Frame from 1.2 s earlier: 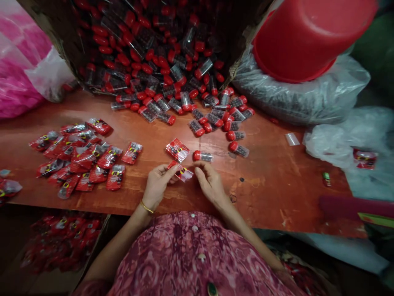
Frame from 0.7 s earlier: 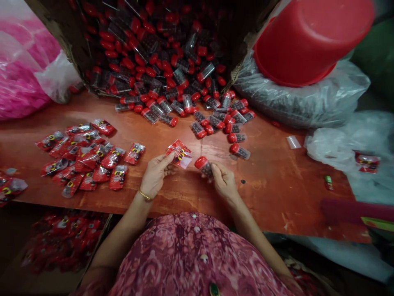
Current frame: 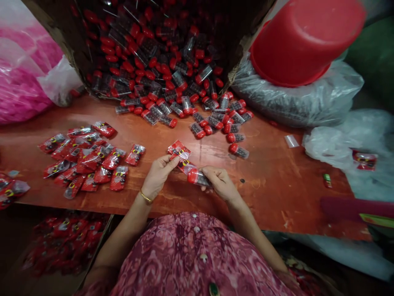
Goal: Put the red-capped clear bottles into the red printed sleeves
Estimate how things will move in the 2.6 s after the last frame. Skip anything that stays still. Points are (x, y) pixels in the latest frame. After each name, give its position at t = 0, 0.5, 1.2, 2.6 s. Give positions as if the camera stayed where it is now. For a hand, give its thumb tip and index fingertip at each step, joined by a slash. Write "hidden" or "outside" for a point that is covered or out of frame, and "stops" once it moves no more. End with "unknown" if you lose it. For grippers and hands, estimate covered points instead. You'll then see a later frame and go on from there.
red printed sleeve: (184, 166) (185, 162) (189, 153) hidden
red-capped clear bottle: (198, 178) (192, 170) (192, 161) hidden
left hand: (183, 158)/(184, 161) (192, 165)/(187, 157) (193, 160)/(189, 155) (85, 157)/(107, 145)
right hand: (201, 168)/(201, 183) (199, 166)/(191, 171) (196, 165)/(195, 163) (221, 154)/(219, 153)

